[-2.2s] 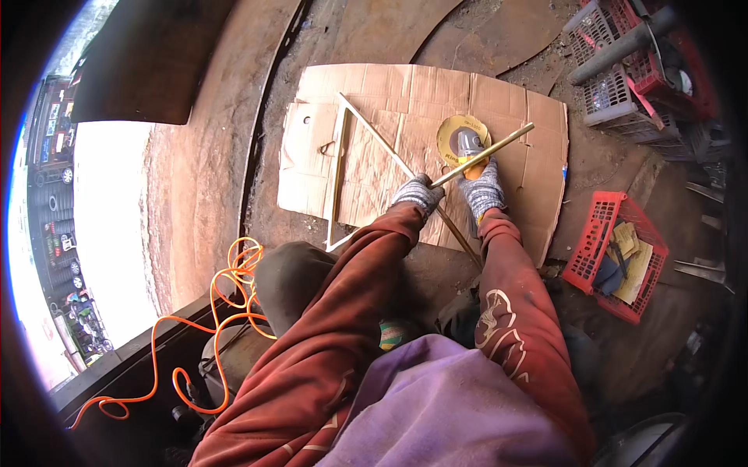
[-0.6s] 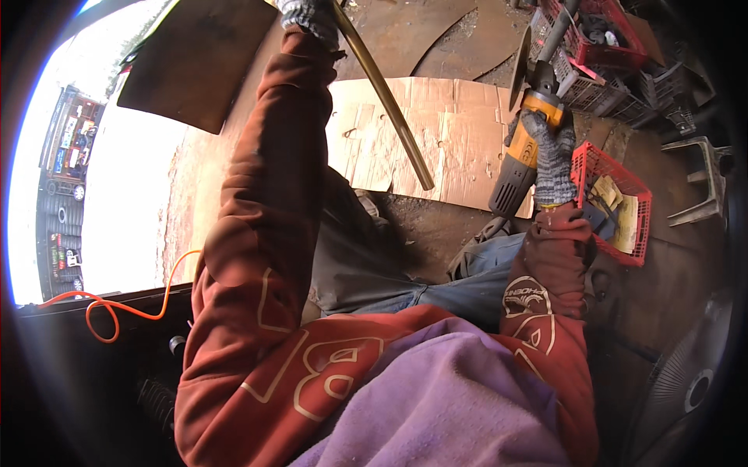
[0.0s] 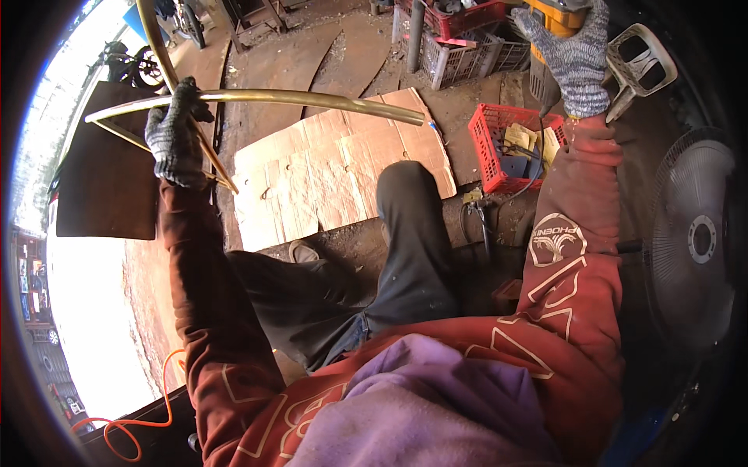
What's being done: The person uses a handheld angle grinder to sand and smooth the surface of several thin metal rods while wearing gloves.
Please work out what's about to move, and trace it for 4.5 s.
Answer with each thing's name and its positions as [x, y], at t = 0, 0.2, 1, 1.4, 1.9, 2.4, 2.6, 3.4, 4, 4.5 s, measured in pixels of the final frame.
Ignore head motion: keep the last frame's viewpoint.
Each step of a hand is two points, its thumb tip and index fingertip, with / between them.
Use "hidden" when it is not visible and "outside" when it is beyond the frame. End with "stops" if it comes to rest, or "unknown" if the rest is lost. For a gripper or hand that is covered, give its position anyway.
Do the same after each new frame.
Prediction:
welded brass-colored rod frame: [193, 98] [221, 100] [310, 199] [322, 197] [318, 211] [315, 208] [316, 207] [318, 206] [279, 188] [296, 210]
orange and gray angle grinder: [552, 29] [550, 66] [458, 209] [456, 211] [454, 206] [438, 213] [447, 207] [439, 204] [468, 206] [472, 226]
left hand: [184, 79]/[194, 89] [206, 92]/[218, 95] [308, 190]/[312, 198] [319, 190]/[322, 196] [313, 207]/[320, 210] [314, 198]/[320, 210] [317, 196]/[323, 205] [325, 193]/[328, 211] [285, 183]/[286, 177] [289, 194]/[291, 186]
right hand: [522, 15]/outside [527, 73]/[569, 38] [447, 242]/[473, 185] [444, 241]/[472, 189] [439, 230]/[468, 188] [429, 238]/[455, 192] [434, 233]/[462, 191] [426, 228]/[455, 186] [453, 235]/[484, 188] [455, 254]/[489, 205]

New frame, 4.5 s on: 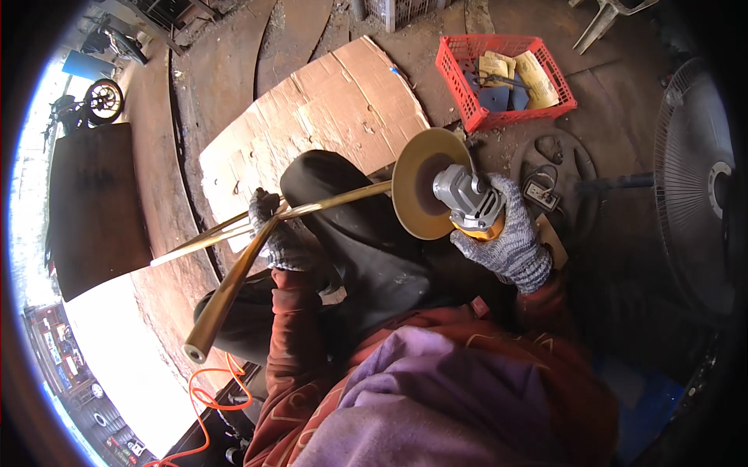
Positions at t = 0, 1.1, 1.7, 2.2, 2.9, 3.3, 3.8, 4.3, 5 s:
welded brass-colored rod frame: [276, 218] [245, 208] [277, 217] [282, 222] [283, 224] [284, 220] [281, 220] [284, 217] [291, 223]
orange and gray angle grinder: [470, 203] [522, 197] [440, 190] [417, 182] [438, 168] [432, 176] [433, 170] [424, 183] [490, 206]
left hand: [262, 206]/[262, 194] [239, 206]/[235, 194] [271, 218]/[274, 208] [301, 212]/[293, 209] [300, 223]/[294, 212] [295, 220]/[286, 209] [283, 221]/[281, 209] [282, 223]/[283, 204] [289, 231]/[300, 212]
right hand: [456, 235]/[486, 178] [502, 231]/[540, 175] [433, 222]/[449, 165] [410, 215]/[422, 158] [429, 197]/[448, 149] [420, 204]/[443, 152] [422, 202]/[440, 147] [415, 217]/[431, 160] [479, 238]/[507, 183]

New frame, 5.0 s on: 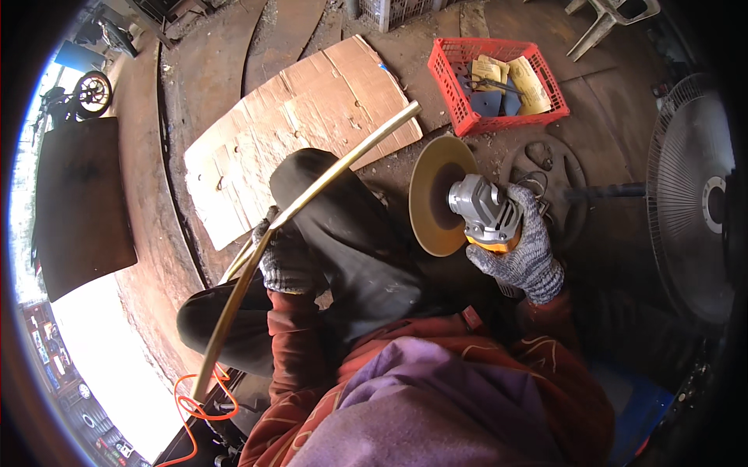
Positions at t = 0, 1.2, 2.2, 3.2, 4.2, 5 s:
orange and gray angle grinder: [485, 215] [417, 197] [411, 163] [414, 156] [377, 184] [399, 165]
left hand: [270, 235]/[282, 216] [252, 213]/[257, 201] [249, 217]/[259, 213] stops
right hand: [471, 249]/[503, 192] [409, 232]/[427, 167] [403, 198]/[422, 138] [404, 193]/[425, 132] [382, 219]/[388, 153] [395, 203]/[411, 140]

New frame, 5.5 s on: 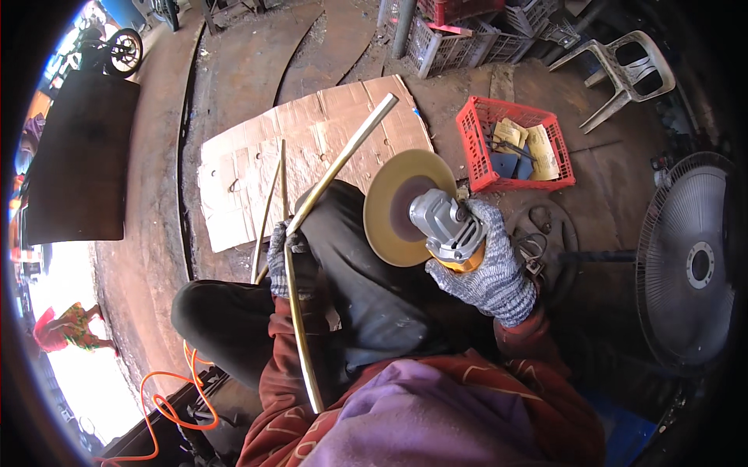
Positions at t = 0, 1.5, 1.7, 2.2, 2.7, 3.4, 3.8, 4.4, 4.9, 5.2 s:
welded brass-colored rod frame: [289, 233] [292, 206] [290, 201] [261, 220] [239, 246] [231, 280] [243, 294] stops
orange and gray angle grinder: [449, 231] [472, 243] [478, 246] [470, 259] [456, 257] [401, 237] [390, 239] [397, 203] [396, 203] [373, 234]
left hand: [284, 227]/[290, 224] [293, 185]/[297, 207] [292, 180]/[294, 199] [274, 204]/[267, 213] [247, 231]/[241, 244] [238, 275]/[238, 273] [247, 273]/[252, 299] [244, 271]/[247, 293] [243, 271]/[244, 291] [244, 271]/[243, 288]
right hand: [434, 266]/[467, 205] [454, 276]/[487, 220] [460, 279]/[497, 225] [454, 294]/[489, 231] [443, 299]/[471, 226] [399, 275]/[408, 207] [392, 271]/[394, 212] [390, 237]/[399, 188] [389, 239]/[401, 188] [375, 265]/[379, 209]

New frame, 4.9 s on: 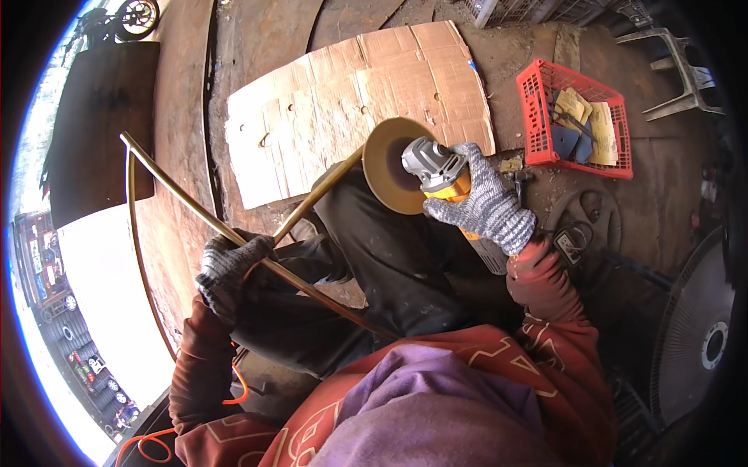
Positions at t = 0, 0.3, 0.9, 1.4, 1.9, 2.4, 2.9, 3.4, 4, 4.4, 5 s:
welded brass-colored rod frame: [262, 255] [264, 252] [266, 250] [264, 252] [230, 263] [166, 268] [244, 282] [312, 270] [321, 278] stops
orange and gray angle grinder: [438, 170] [409, 203] [414, 196] [410, 193] [498, 196] [552, 230] [528, 238] [508, 237] [476, 233] [493, 211] [491, 205]
left hand: [266, 236]/[268, 255] [268, 234]/[268, 251] [268, 235]/[268, 248] [269, 235]/[267, 248] [235, 248]/[237, 258] [163, 259]/[159, 260] [255, 267]/[250, 261] [325, 259]/[328, 252] [327, 272]/[329, 264] [331, 276]/[333, 267] [332, 270]/[335, 261]
right hand: [426, 209]/[445, 154] [407, 237]/[418, 176] [407, 234]/[421, 173] [407, 231]/[421, 170] [483, 226]/[505, 166] [530, 271]/[565, 197] [505, 285]/[543, 208] [491, 279]/[520, 207] [467, 266]/[485, 208] [477, 244]/[501, 190] [477, 236]/[502, 181]

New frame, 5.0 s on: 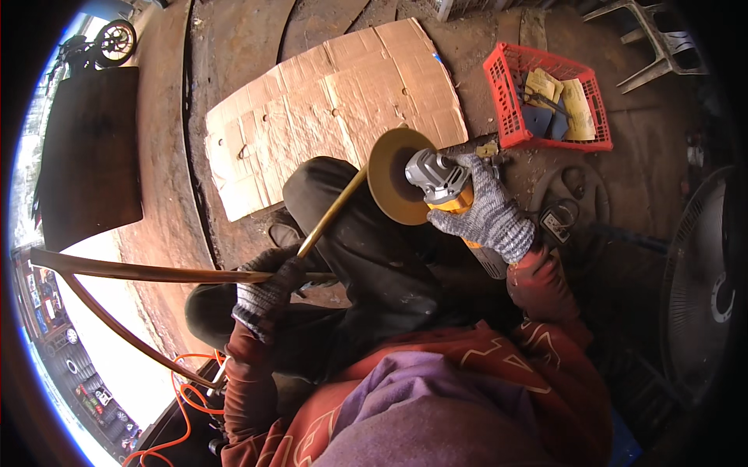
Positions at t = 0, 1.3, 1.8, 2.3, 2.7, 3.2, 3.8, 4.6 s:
welded brass-colored rod frame: [290, 270] [291, 258] [289, 256] [288, 258] [290, 258] [290, 259] [286, 265] [225, 222]
orange and gray angle grinder: [442, 183] [420, 201] [424, 199] [436, 190] [448, 169] [439, 177] [444, 177] [474, 193]
left hand: [296, 260]/[300, 253] [297, 255]/[295, 241] [298, 257]/[293, 242] [300, 261]/[296, 244] [299, 261]/[297, 243] [301, 259]/[298, 242] [301, 263]/[295, 242] [235, 219]/[236, 207]
right hand: [432, 216]/[449, 158] [415, 241]/[427, 177] [419, 238]/[432, 174] [426, 225]/[443, 164] [438, 200]/[457, 147] [432, 212]/[446, 154] [438, 210]/[454, 151] [457, 228]/[481, 165]

